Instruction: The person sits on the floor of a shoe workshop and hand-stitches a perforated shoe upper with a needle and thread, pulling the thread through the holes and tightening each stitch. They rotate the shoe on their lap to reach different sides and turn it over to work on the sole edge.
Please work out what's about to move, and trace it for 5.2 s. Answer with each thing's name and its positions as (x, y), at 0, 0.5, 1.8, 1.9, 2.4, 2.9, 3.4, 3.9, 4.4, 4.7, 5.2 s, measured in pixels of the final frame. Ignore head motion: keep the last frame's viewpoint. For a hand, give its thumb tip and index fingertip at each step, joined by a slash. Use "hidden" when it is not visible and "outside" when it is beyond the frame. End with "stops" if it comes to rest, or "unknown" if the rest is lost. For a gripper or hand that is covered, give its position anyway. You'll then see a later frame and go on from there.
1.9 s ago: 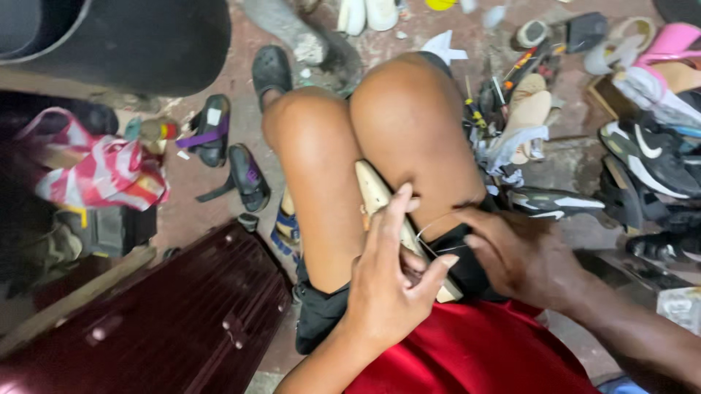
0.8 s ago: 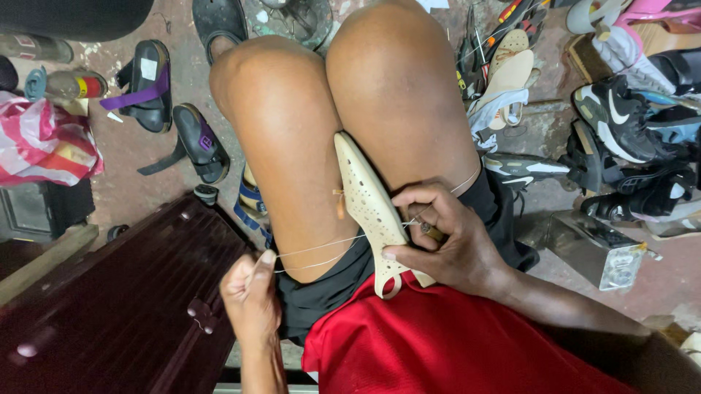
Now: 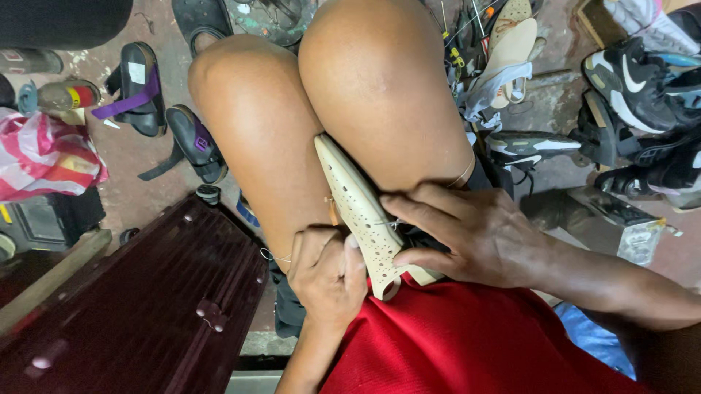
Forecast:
cream perforated shoe: (364, 216) (364, 220) (358, 212) (354, 220) (348, 237) (348, 231) (364, 217) (362, 210) (362, 208) (367, 205) (369, 199)
stitching awl with wooden handle: (452, 212) (480, 189) (494, 153) (476, 144) (353, 259) (362, 251) (400, 213) (393, 210) hidden hidden hidden
white stitching thread: (396, 224) (415, 225) (413, 214) (404, 203) (429, 186) (429, 186) (429, 186) (429, 186) (377, 226) (349, 247) (325, 239)
left hand: (355, 240)/(346, 256) (360, 247)/(342, 231) (360, 248)/(354, 222) (342, 254)/(339, 224) (323, 276)/(331, 224) (335, 269)/(336, 231) (365, 244)/(363, 217) (367, 237)/(364, 213) (369, 233)/(362, 210) (308, 264)/(312, 255) (310, 255)/(300, 232)
right hand: (403, 267)/(395, 199) (456, 212)/(469, 218) (489, 165)/(455, 159) (486, 160)/(468, 142) (396, 265)/(363, 252) (407, 260)/(372, 246) (444, 224)/(405, 213) (423, 227)/(391, 213) (403, 218)/(405, 217) (411, 221)/(407, 213) (419, 218)/(411, 207)

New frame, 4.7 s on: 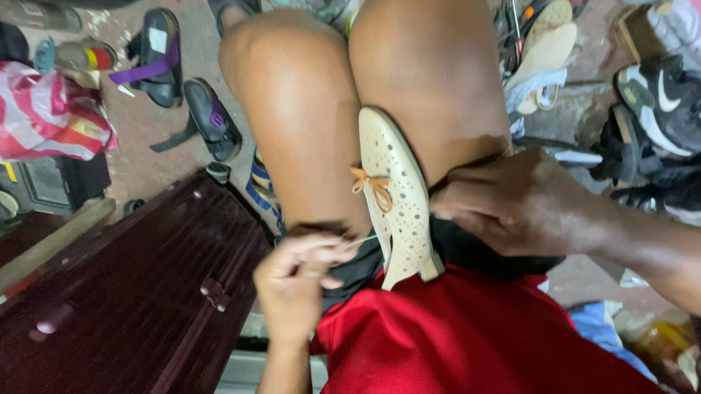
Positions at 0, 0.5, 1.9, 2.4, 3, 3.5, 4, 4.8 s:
cream perforated shoe: (396, 197) (400, 190) (389, 198) (395, 193) (399, 187) (398, 180) (401, 184) (394, 171)
stitching awl with wooden handle: hidden hidden hidden (455, 202) (508, 202) (487, 257) (524, 216) (513, 200)
white stitching thread: (367, 239) (348, 228) (423, 216) (441, 210) (454, 203) (441, 210) (456, 222) (466, 220)
left hand: (326, 252)/(331, 243) (333, 242)/(326, 218) (377, 234)/(383, 225) (401, 236)/(377, 202) (457, 248)/(418, 221) (443, 234)/(448, 225) (432, 239)/(452, 217) (458, 232)/(475, 212)
right hand: (441, 218)/(438, 210) (449, 216)/(442, 204) (455, 223)/(441, 211) (437, 224)/(492, 202) (494, 220)/(565, 206) (473, 289)/(473, 218) (491, 231)/(487, 219) (497, 227)/(491, 231)

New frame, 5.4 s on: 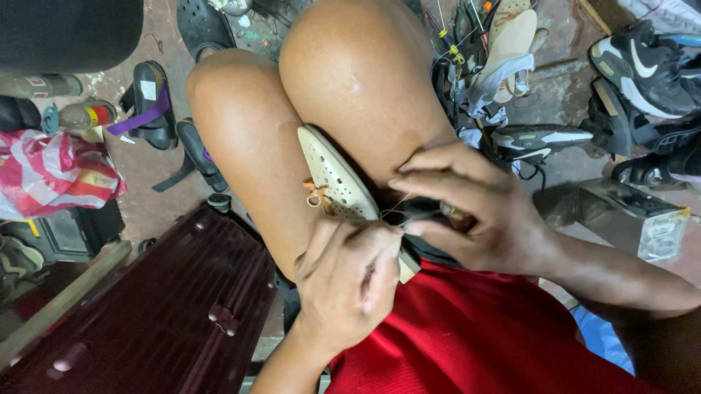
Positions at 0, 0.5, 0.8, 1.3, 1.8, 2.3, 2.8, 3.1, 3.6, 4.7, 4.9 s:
cream perforated shoe: (342, 192) (337, 189) (336, 190) (333, 184) (353, 211) (345, 205) (340, 202) (341, 203) (348, 209) (346, 204) (345, 200)
stitching awl with wooden handle: (451, 211) (471, 226) (468, 218) (462, 205) (455, 192) (421, 211) (408, 206) (406, 215) (423, 228) (411, 167) (420, 145)
white stitching thread: (392, 213) (406, 241) (412, 192) (416, 187) (410, 203) (329, 255) (309, 244) (295, 241) (274, 185) (269, 187) (264, 185)
left hand: (393, 238)/(387, 227) (416, 250)/(398, 181) (419, 251)/(375, 181) (417, 247)/(364, 178) (321, 246)/(321, 229) (308, 253)/(312, 270) (264, 252)/(246, 286) (261, 251)/(250, 243) (350, 231)/(338, 241) (351, 236)/(331, 233) (347, 234)/(329, 229)
right hand: (415, 226)/(408, 194) (435, 240)/(431, 232) (482, 126)/(474, 115) (585, 110)/(575, 59) (446, 210)/(423, 163) (382, 246)/(389, 183) (369, 242)/(375, 186) (370, 241)/(376, 184) (398, 263)/(400, 176) (396, 185)/(418, 203) (400, 164)/(418, 190)

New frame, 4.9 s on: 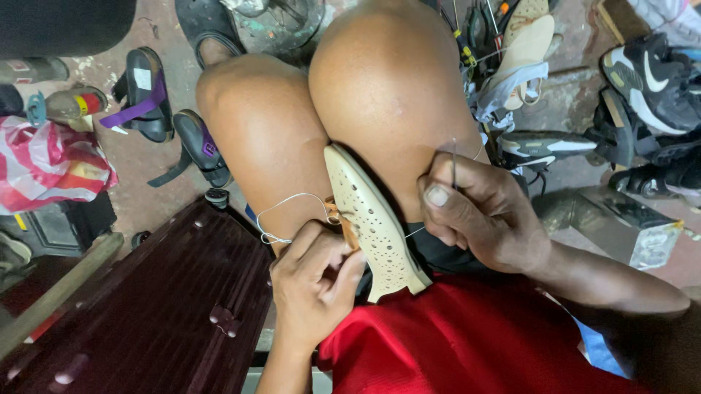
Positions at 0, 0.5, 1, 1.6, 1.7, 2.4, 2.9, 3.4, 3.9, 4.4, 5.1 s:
cream perforated shoe: (370, 224) (366, 237) (364, 253) (374, 238) (375, 236) (372, 224) (373, 227) stops
stitching awl with wooden handle: (455, 173) (467, 178) (364, 268) (402, 222) (407, 223) (399, 222) (403, 224) (407, 226) (412, 228) hidden hidden
white stitching thread: (283, 204) (404, 231) (292, 258) (292, 258) (292, 258) (292, 258) (292, 258) (292, 258) (331, 281) (305, 259) (288, 257)
left hand: (367, 255)/(349, 250) (363, 279)/(354, 254) (350, 295)/(351, 252) (359, 277)/(365, 243) (360, 268)/(369, 237) (373, 256)/(370, 234) (376, 258)/(365, 233) (231, 282)/(214, 276) (270, 297)/(291, 288) (352, 237)/(378, 233) (365, 251)/(374, 241)
right hand: (433, 192)/(449, 219) (477, 197)/(460, 173) (417, 274)/(376, 262) (441, 240)/(407, 225) (450, 233)/(415, 220) (433, 235)/(400, 225) (421, 234)/(417, 228) (433, 229)/(424, 224) (443, 229)/(418, 223) (441, 234)/(406, 224) (444, 247)/(416, 231)

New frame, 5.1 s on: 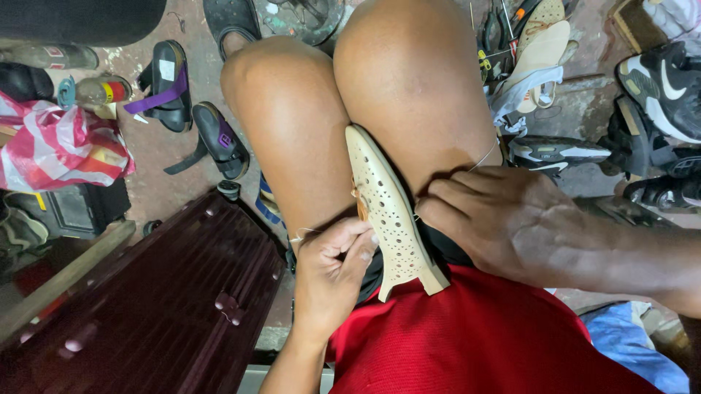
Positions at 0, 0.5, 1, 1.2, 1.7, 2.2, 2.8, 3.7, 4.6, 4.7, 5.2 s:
cream perforated shoe: (388, 213) (392, 212) (393, 215) (382, 190) (388, 194) (376, 186) (373, 183) (379, 213) stops
stitching awl with wooden handle: hidden (451, 201) (491, 185) (482, 206) (464, 222) (494, 230) (476, 229) (450, 229) (474, 235) (434, 232) (429, 226)
white stitching thread: (298, 236) (437, 206) (450, 197) (450, 202) (446, 221) (433, 238) (469, 182) (426, 218) (425, 216) (418, 222) (415, 228)
left hand: (373, 235)/(383, 226) (370, 232)/(382, 224) (363, 249)/(343, 224) (451, 246)/(435, 229) (430, 242)/(436, 214) (457, 247)/(451, 179) (456, 252)/(428, 172) (367, 247)/(345, 276) (366, 233)/(353, 236) (368, 234)/(354, 246) (360, 242)/(342, 225)
right hand: (452, 230)/(425, 213) (433, 221)/(481, 196) (498, 188)/(544, 175) (486, 209)/(540, 195) (459, 245)/(454, 214) (462, 239)/(461, 234) (649, 74)/(660, 40) (409, 262)/(415, 197) (442, 274)/(437, 166) (412, 271)/(421, 176) (423, 246)/(436, 228)

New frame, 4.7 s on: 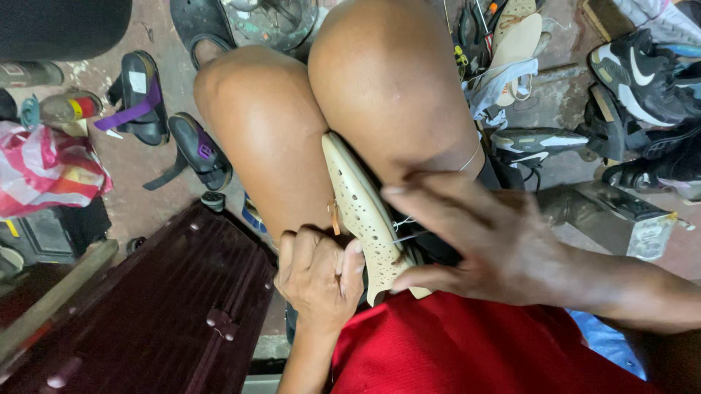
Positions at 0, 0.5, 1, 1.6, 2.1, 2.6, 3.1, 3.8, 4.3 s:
stitching awl with wooden handle: (418, 234) (414, 227) (444, 197) (450, 195) (373, 242) (358, 243) (392, 211) hidden hidden
white stitching thread: (403, 223) (401, 230) (398, 229) (298, 241) (422, 171) (422, 171) (422, 171) (422, 171) (332, 252)
left hand: (353, 239)/(340, 252) (346, 249)/(326, 233) (362, 231)/(330, 256) (398, 257)/(366, 240) (347, 279)/(341, 242) (355, 274)/(346, 239) (395, 264)/(377, 236) (386, 258)/(380, 238) (312, 280)/(312, 273)
right hand: (400, 275)/(401, 179) (409, 248)/(421, 228) (433, 205)/(448, 223) (460, 178)/(426, 205) (415, 251)/(387, 235) (409, 250)/(367, 237) (437, 218)/(399, 207) (406, 209)/(385, 204) (415, 216)/(410, 209)

